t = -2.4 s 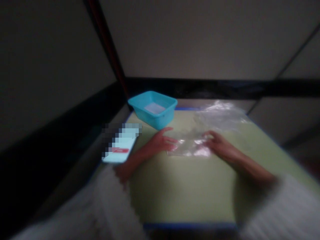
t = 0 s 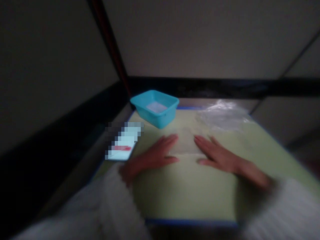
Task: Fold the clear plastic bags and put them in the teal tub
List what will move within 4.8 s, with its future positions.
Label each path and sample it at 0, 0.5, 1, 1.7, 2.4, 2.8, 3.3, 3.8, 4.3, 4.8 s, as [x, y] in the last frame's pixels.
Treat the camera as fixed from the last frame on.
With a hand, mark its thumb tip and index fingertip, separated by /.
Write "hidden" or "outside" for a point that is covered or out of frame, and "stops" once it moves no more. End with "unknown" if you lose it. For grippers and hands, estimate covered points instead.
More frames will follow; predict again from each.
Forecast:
left hand: [176, 160]/[178, 139] [170, 149]/[171, 140] [172, 153]/[172, 140] [172, 152]/[172, 139] [169, 152]/[169, 136] [181, 153]/[184, 141] [180, 158]/[178, 139] [172, 161]/[171, 137] [170, 152]/[172, 137] [173, 158]/[176, 140]
right hand: [199, 163]/[193, 141] [208, 150]/[209, 144] [207, 152]/[206, 144] [208, 154]/[206, 143] [208, 148]/[207, 142] [196, 148]/[193, 139] [194, 157]/[194, 136] [202, 158]/[200, 136] [201, 158]/[197, 136] [204, 160]/[199, 136]

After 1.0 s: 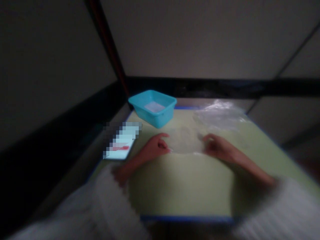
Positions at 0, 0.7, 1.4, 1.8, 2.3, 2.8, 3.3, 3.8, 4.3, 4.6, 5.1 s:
left hand: [170, 152]/[170, 139] [170, 152]/[170, 138] [167, 151]/[167, 136] [179, 152]/[182, 141] [177, 157]/[176, 138] [170, 160]/[169, 136] [168, 151]/[170, 137] [171, 157]/[174, 139] [170, 159]/[171, 136] [175, 161]/[181, 149] [177, 161]/[179, 157]
right hand: [204, 150]/[204, 143] [206, 153]/[204, 142] [206, 147]/[204, 141] [193, 147]/[190, 138] [192, 156]/[192, 135] [199, 156]/[198, 135] [199, 156]/[194, 135] [201, 159]/[196, 135] [206, 159]/[199, 135] [205, 162]/[209, 165] [207, 161]/[209, 165]

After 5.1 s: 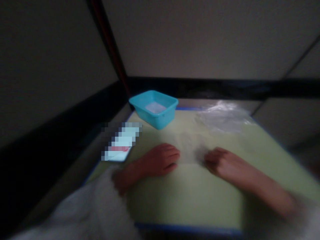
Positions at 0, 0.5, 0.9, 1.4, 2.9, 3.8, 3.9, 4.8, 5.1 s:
clear plastic bag: [189, 149] [189, 149] [189, 147] [190, 145] [191, 157] [187, 159] stops
left hand: [178, 165]/[180, 160] [177, 166]/[180, 160] [177, 165]/[181, 158] [172, 148]/[177, 148] [173, 163]/[173, 141] [169, 147]/[173, 133] [169, 147]/[173, 134] [170, 147]/[173, 140] [170, 147]/[173, 140]
right hand: [209, 166]/[211, 170] [207, 163]/[210, 167] [206, 159]/[208, 163] [212, 151]/[210, 152] [206, 145]/[212, 149] [203, 171]/[192, 144] [204, 172]/[193, 143] [198, 165]/[190, 139] [198, 166]/[191, 139]

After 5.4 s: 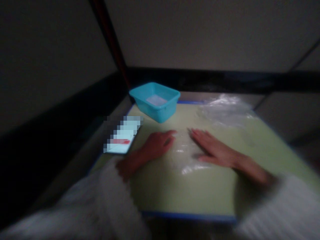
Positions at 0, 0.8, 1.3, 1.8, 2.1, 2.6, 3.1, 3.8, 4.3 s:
left hand: [172, 140]/[175, 133] [175, 149]/[180, 147] [171, 145]/[174, 140] [173, 144]/[175, 141] [175, 142]/[176, 139] [177, 145]/[177, 142] [176, 145]/[177, 143] [175, 144]/[177, 145] [173, 142]/[174, 140]
right hand: [199, 161]/[192, 133] [199, 164]/[192, 135] [204, 161]/[197, 134] [206, 166]/[194, 140] [211, 169]/[213, 173] [212, 167]/[219, 172] [209, 164]/[215, 170] [207, 160]/[207, 163] [207, 154]/[198, 152]

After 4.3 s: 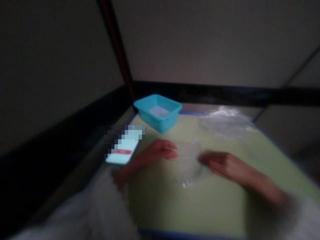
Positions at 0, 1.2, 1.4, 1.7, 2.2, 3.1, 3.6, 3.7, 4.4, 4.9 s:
clear plastic bag: [187, 163] [186, 148] [187, 149] [187, 150] [189, 156] [187, 156] [193, 156] [193, 156] stops
left hand: [174, 153]/[176, 151] [171, 146]/[170, 148] [171, 148]/[170, 147] [171, 153]/[169, 143] [174, 153]/[174, 147] [179, 157]/[182, 144] [203, 173]/[194, 150] [200, 171]/[191, 150] [186, 171]/[183, 149] [170, 159]/[179, 141]
right hand: [209, 167]/[200, 164] [201, 150]/[204, 146] [202, 149]/[205, 143] [203, 149]/[205, 143] [204, 149]/[205, 146] unknown

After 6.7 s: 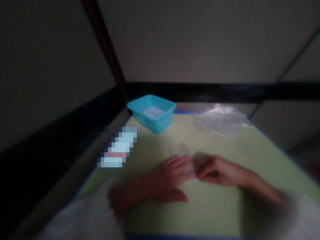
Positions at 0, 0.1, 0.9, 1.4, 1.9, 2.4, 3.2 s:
left hand: [190, 206]/[200, 175] [190, 205]/[200, 174] [185, 177]/[179, 149] [185, 177]/[181, 149] [186, 184]/[182, 182] [184, 182]/[181, 176] [183, 173]/[183, 174]
right hand: [201, 182]/[203, 188] [201, 182]/[205, 190] [193, 178]/[183, 160] [199, 182]/[202, 180] [199, 178]/[207, 184] [198, 178]/[205, 183] [202, 175]/[202, 179]

